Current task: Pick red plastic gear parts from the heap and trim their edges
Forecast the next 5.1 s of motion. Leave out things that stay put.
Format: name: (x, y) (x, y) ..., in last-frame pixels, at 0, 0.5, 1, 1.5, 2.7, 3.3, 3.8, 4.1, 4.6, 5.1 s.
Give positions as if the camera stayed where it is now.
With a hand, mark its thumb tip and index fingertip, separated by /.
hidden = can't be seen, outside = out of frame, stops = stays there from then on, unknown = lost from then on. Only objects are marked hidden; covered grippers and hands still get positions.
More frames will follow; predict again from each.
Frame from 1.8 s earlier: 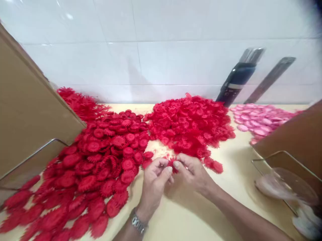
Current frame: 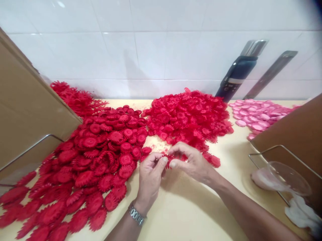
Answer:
red serrated disc stack: (168, 161) (170, 159) (171, 161) (161, 157) (172, 158) (163, 158) (157, 161) (162, 160) (168, 159) (170, 157)
left hand: (166, 157)/(166, 164) (171, 161)/(168, 164) (173, 163)/(168, 166) (160, 155)/(157, 158) (165, 158)/(163, 155) (162, 157)/(158, 161) (160, 161)/(157, 153) (164, 159)/(161, 163) (172, 158)/(166, 159) (171, 158)/(165, 162)
right hand: (172, 157)/(172, 156) (172, 159)/(175, 167) (173, 159)/(172, 163) (184, 144)/(183, 146) (172, 154)/(176, 160) (178, 151)/(182, 159) (174, 154)/(176, 159) (174, 153)/(179, 163) (173, 158)/(174, 163) (176, 156)/(178, 160)

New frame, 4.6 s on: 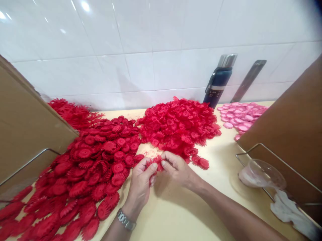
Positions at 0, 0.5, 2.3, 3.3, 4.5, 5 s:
thick red serrated disc stack: hidden hidden hidden hidden (261, 165) (268, 167)
left hand: (159, 163)/(155, 164) (158, 162)/(153, 167) (117, 183)/(123, 185) (134, 214)/(140, 210) unknown
right hand: (161, 162)/(162, 167) (162, 160)/(165, 164) (189, 161)/(193, 166) (172, 161)/(171, 166) (273, 169)/(271, 175) (278, 167)/(276, 171)

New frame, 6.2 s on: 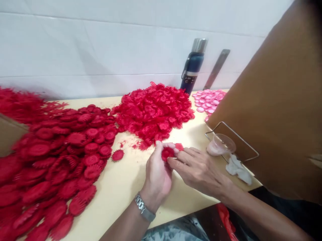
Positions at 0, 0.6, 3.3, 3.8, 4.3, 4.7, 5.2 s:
thick red serrated disc stack: (168, 154) (135, 158) hidden hidden hidden (124, 149) (122, 148)
left hand: (161, 141)/(173, 147) (128, 143)/(141, 152) (90, 138)/(107, 124) (90, 138)/(108, 124) (106, 133)/(124, 125) (112, 135)/(120, 133) (114, 134)/(121, 135)
right hand: (176, 162)/(172, 166) (142, 136)/(135, 136) (102, 146)/(108, 121) (109, 141)/(116, 119) unknown

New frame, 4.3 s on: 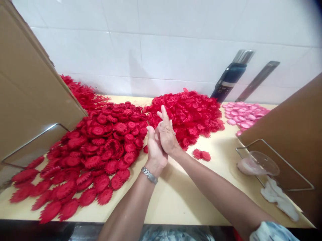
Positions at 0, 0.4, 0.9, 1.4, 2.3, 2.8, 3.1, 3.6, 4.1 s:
thick red serrated disc stack: hidden (160, 142) (160, 141) (148, 136) (141, 136) (133, 137) (139, 136) (158, 135) hidden
red gear-shaped disc: (151, 147) (151, 147) (151, 147) (151, 147) (151, 147) (147, 150) (144, 154) (139, 161) (139, 161)
left hand: (149, 125)/(165, 121) (151, 128)/(160, 127) (153, 127)/(160, 129) (142, 124)/(148, 124) (132, 123)/(140, 124) (118, 123)/(132, 125) (127, 119)/(139, 124) (152, 124)/(157, 122) (137, 126)/(152, 116)

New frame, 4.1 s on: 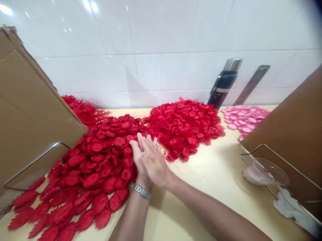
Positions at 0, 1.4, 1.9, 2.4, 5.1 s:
left hand: (134, 141)/(148, 130) (140, 140)/(155, 129) (151, 141)/(152, 135) unknown
right hand: (142, 144)/(141, 131) (152, 137)/(158, 120) (160, 123)/(157, 115) (146, 145)/(144, 132) (168, 133)/(162, 133)

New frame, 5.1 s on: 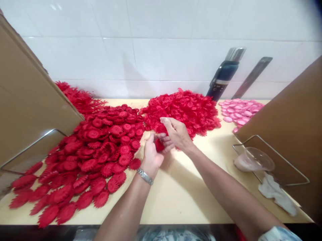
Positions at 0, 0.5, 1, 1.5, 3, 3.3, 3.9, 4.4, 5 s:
thick red serrated disc stack: hidden (170, 144) (169, 155) (163, 155) (168, 157) (167, 158) (166, 154) (167, 152) (163, 155)
right hand: (164, 122)/(159, 122) (169, 144)/(165, 145) (171, 149)/(168, 151) (172, 146)/(171, 150) (169, 150)/(164, 152) (169, 152)/(167, 156) (183, 125)/(178, 125) (161, 156)/(162, 154) (177, 135)/(171, 137)

